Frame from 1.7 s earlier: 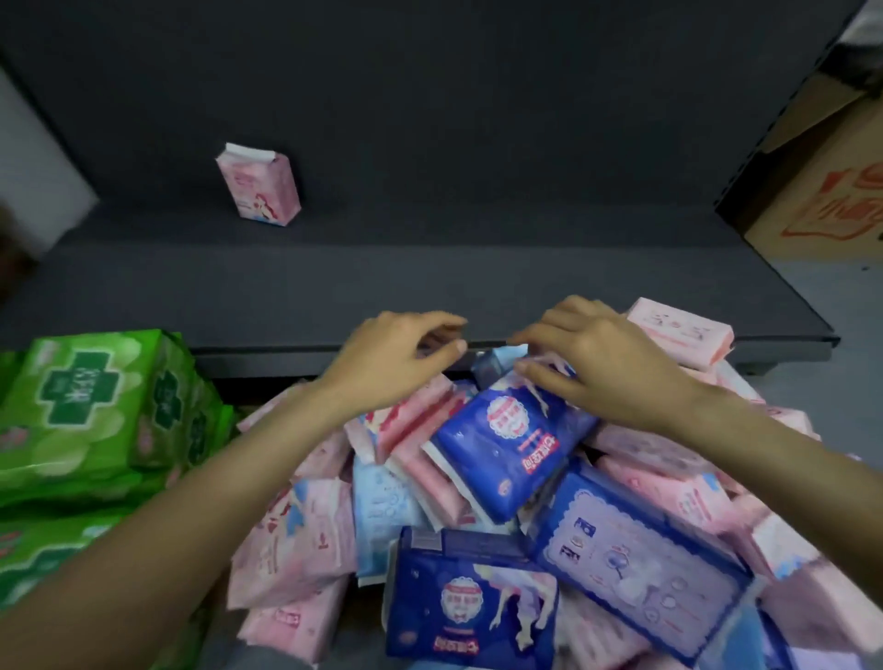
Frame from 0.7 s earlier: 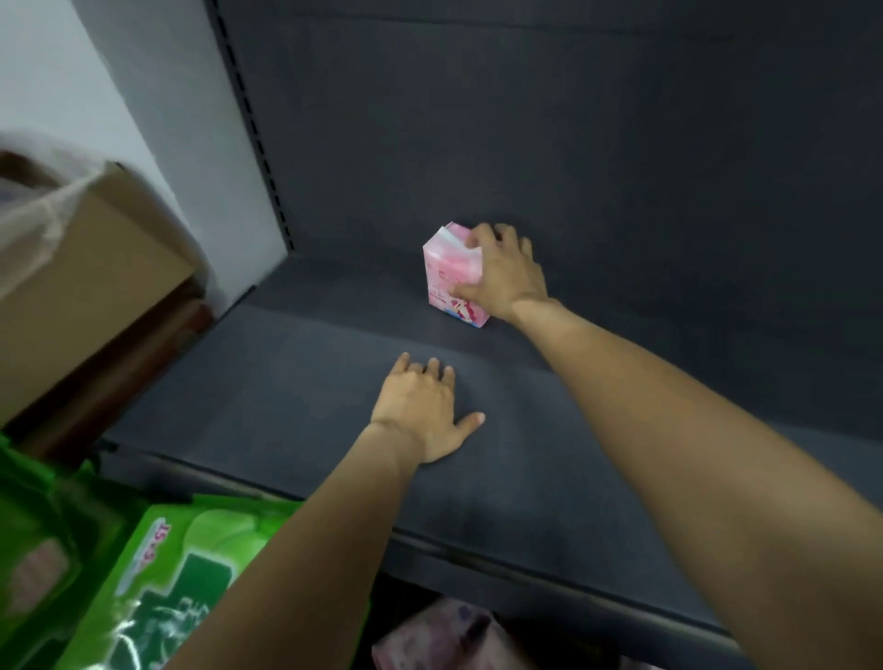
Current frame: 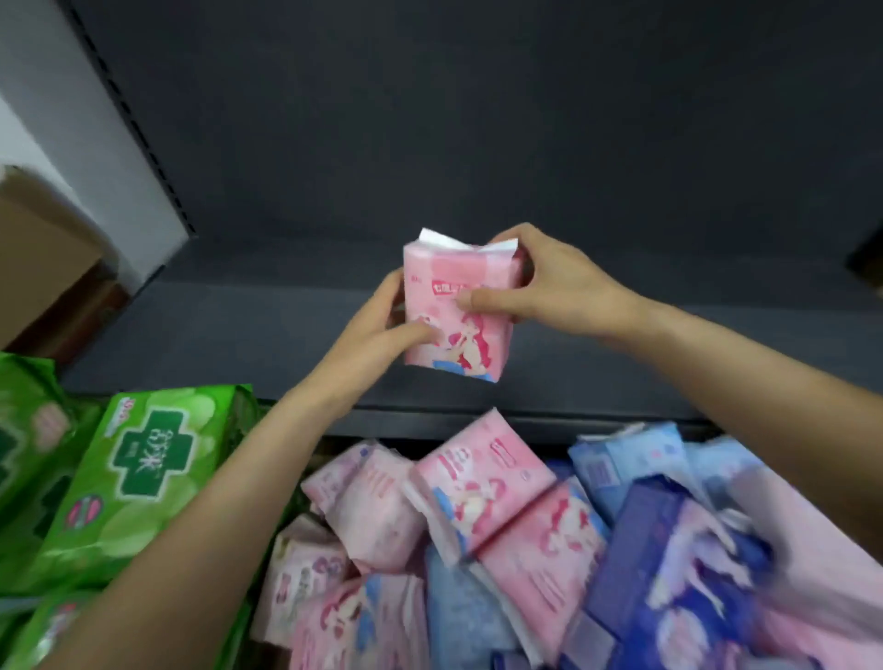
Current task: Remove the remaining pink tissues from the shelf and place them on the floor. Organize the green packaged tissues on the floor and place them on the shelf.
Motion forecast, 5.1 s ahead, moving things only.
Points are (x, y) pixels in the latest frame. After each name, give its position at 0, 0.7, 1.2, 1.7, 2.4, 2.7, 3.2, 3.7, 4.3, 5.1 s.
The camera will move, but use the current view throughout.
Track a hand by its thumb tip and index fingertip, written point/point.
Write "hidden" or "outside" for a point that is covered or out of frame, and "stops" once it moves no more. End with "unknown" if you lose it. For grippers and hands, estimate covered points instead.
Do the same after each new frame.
pink tissue pack: (459, 307) outside outside outside hidden hidden hidden hidden hidden hidden
green tissue pack: (28, 428) (28, 428) (28, 428) (28, 428) outside (9, 431) (9, 446) outside outside outside
green tissue pack: (145, 470) (145, 470) (145, 470) (145, 470) (207, 473) (220, 460) (225, 473) (226, 465) (224, 466) (149, 413)
left hand: (442, 334)/(441, 273) outside outside (636, 422)/(637, 403) outside outside/(11, 347) outside outside outside outside
right hand: (453, 301)/(480, 260) outside outside (730, 443)/(703, 428) (89, 522)/(156, 425) (97, 503)/(160, 403) (92, 468)/(171, 391) (94, 482)/(253, 405) (110, 494)/(241, 447) (14, 480)/(96, 346)

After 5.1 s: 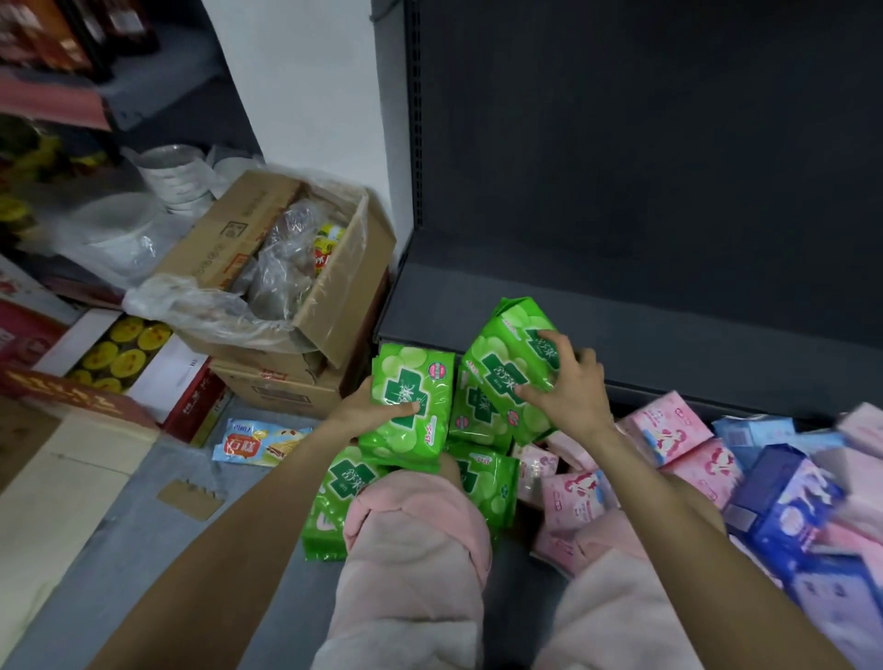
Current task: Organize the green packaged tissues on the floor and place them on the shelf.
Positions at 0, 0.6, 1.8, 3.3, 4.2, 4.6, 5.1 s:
green tissue pack: (410, 401) (415, 377) outside hidden hidden hidden hidden
green tissue pack: (513, 362) (540, 338) hidden outside hidden hidden hidden
left hand: (426, 407)/(392, 387) (427, 376)/(369, 357) outside outside (402, 279)/(411, 268) (418, 386)/(360, 353) (423, 393)/(388, 362)
right hand: (515, 388)/(537, 334) (546, 378)/(556, 306) outside outside (508, 294)/(513, 280) (477, 401)/(504, 374) (467, 409)/(512, 399)

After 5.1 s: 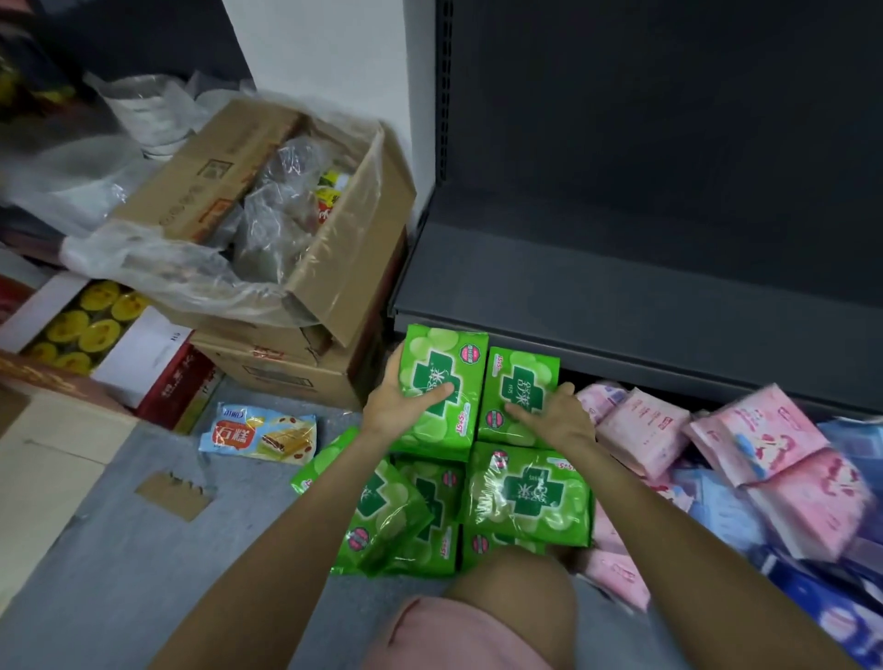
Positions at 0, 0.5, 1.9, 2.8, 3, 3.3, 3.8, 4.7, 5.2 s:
green tissue pack: (366, 504) (366, 504) (366, 504) (366, 504) (366, 504) (366, 504) (366, 504) (366, 504) (352, 481)
left hand: (452, 383)/(407, 342) (463, 420)/(420, 344) unknown
right hand: (503, 403)/(557, 390) (500, 417)/(538, 391) unknown

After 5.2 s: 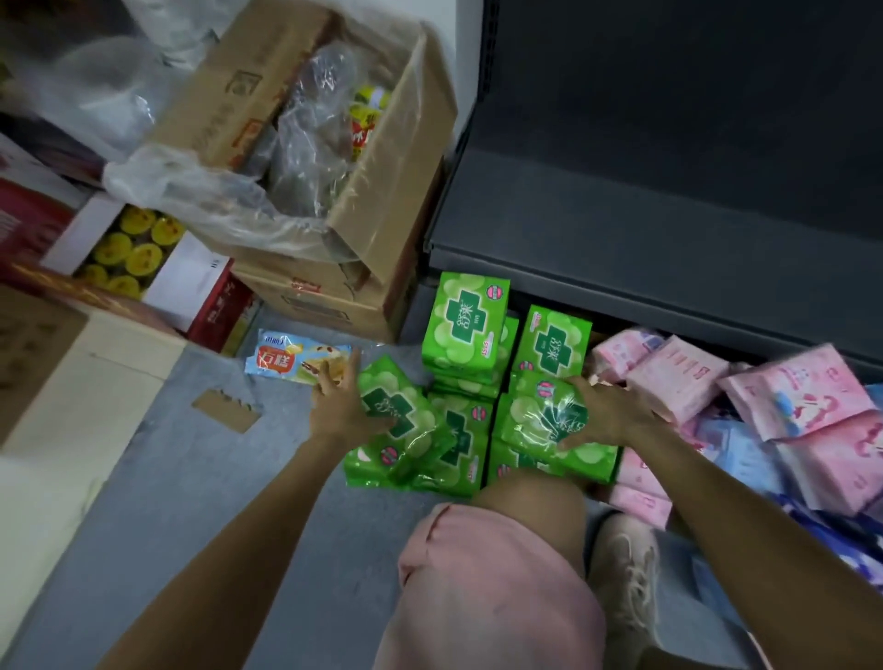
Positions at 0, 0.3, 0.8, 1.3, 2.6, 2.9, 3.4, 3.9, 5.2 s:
green tissue pack: (390, 414) (404, 416) (411, 412) (413, 413) hidden hidden hidden hidden hidden
green tissue pack: (559, 426) (555, 425) (557, 425) (553, 369) hidden hidden hidden hidden hidden
left hand: (397, 419)/(352, 349) (407, 421)/(352, 383) (424, 426)/(378, 385) (429, 422)/(361, 377) unknown
right hand: (555, 449)/(563, 375) (552, 434)/(560, 380) (545, 443)/(548, 381) (548, 376)/(573, 311) unknown

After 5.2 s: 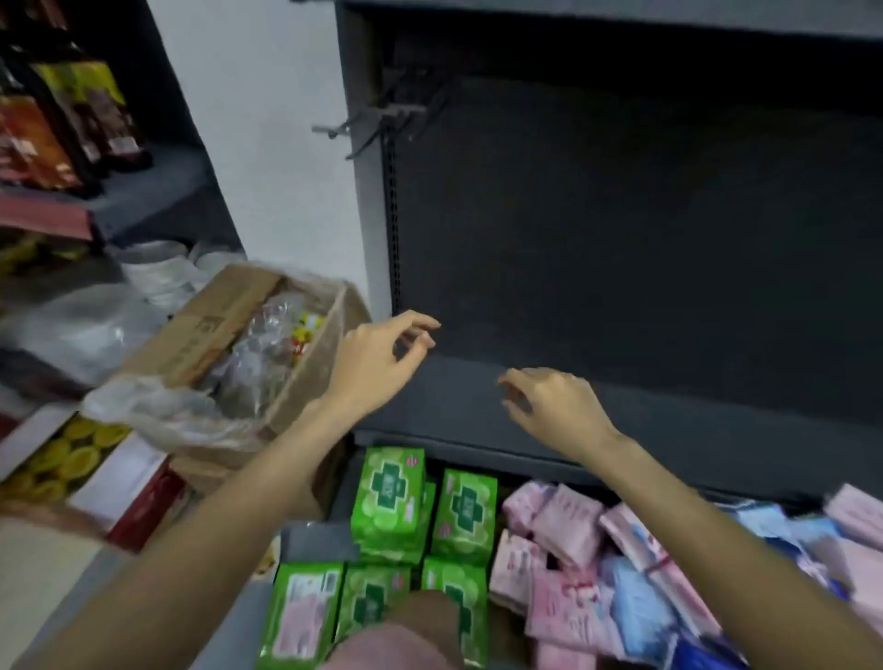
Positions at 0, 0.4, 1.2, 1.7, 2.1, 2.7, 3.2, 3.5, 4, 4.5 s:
green tissue pack: (389, 493) (393, 493) (393, 504) (387, 505) (386, 482) (565, 269) outside outside hidden hidden
green tissue pack: (465, 514) (458, 518) (448, 514) (465, 522) (478, 510) (735, 407) hidden outside outside outside
left hand: (427, 336)/(437, 326) (403, 499)/(361, 463) (394, 518)/(371, 480) (389, 515)/(371, 495) (390, 508)/(360, 454) (544, 311)/(533, 220) outside outside outside outside
right hand: (504, 399)/(499, 381) (460, 522)/(472, 481) (440, 524)/(466, 495) (472, 534)/(486, 478) (490, 527)/(504, 452) (776, 464)/(744, 327) outside outside outside outside

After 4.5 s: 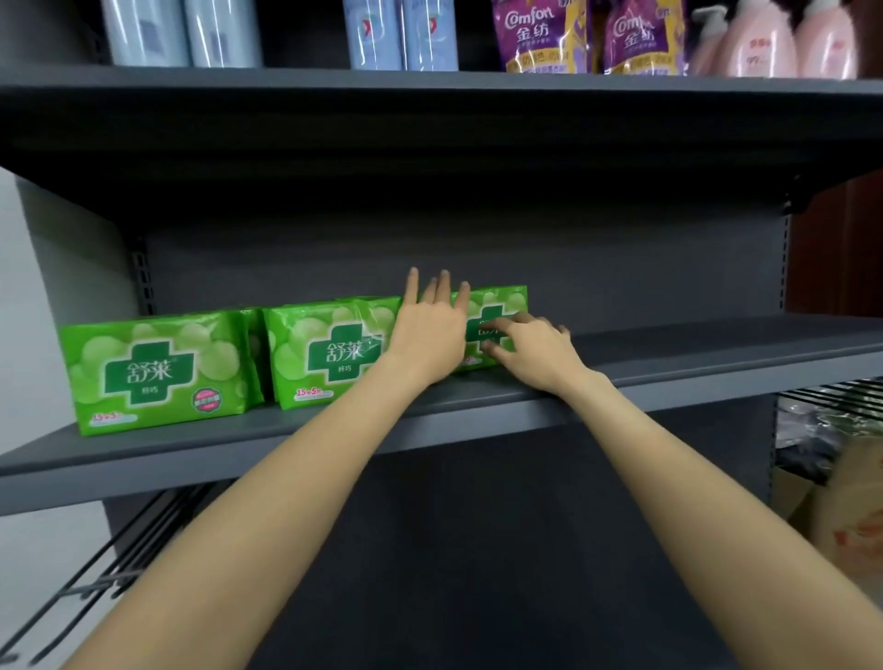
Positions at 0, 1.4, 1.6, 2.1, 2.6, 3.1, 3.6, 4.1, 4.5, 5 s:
green tissue pack: (480, 327) hidden hidden hidden hidden hidden hidden (452, 367) hidden hidden
green tissue pack: outside outside outside outside outside outside outside (464, 479) (532, 306) (507, 338)
green tissue pack: hidden outside outside outside outside outside outside (766, 533) (688, 321) (606, 319)
left hand: (459, 327)/(460, 276) outside outside outside outside outside outside (467, 573)/(409, 408) (544, 321)/(517, 234) (518, 347)/(505, 289)
right hand: (482, 339)/(484, 322) outside outside outside outside outside outside (726, 567)/(675, 458) (652, 337)/(621, 263) (589, 337)/(583, 277)

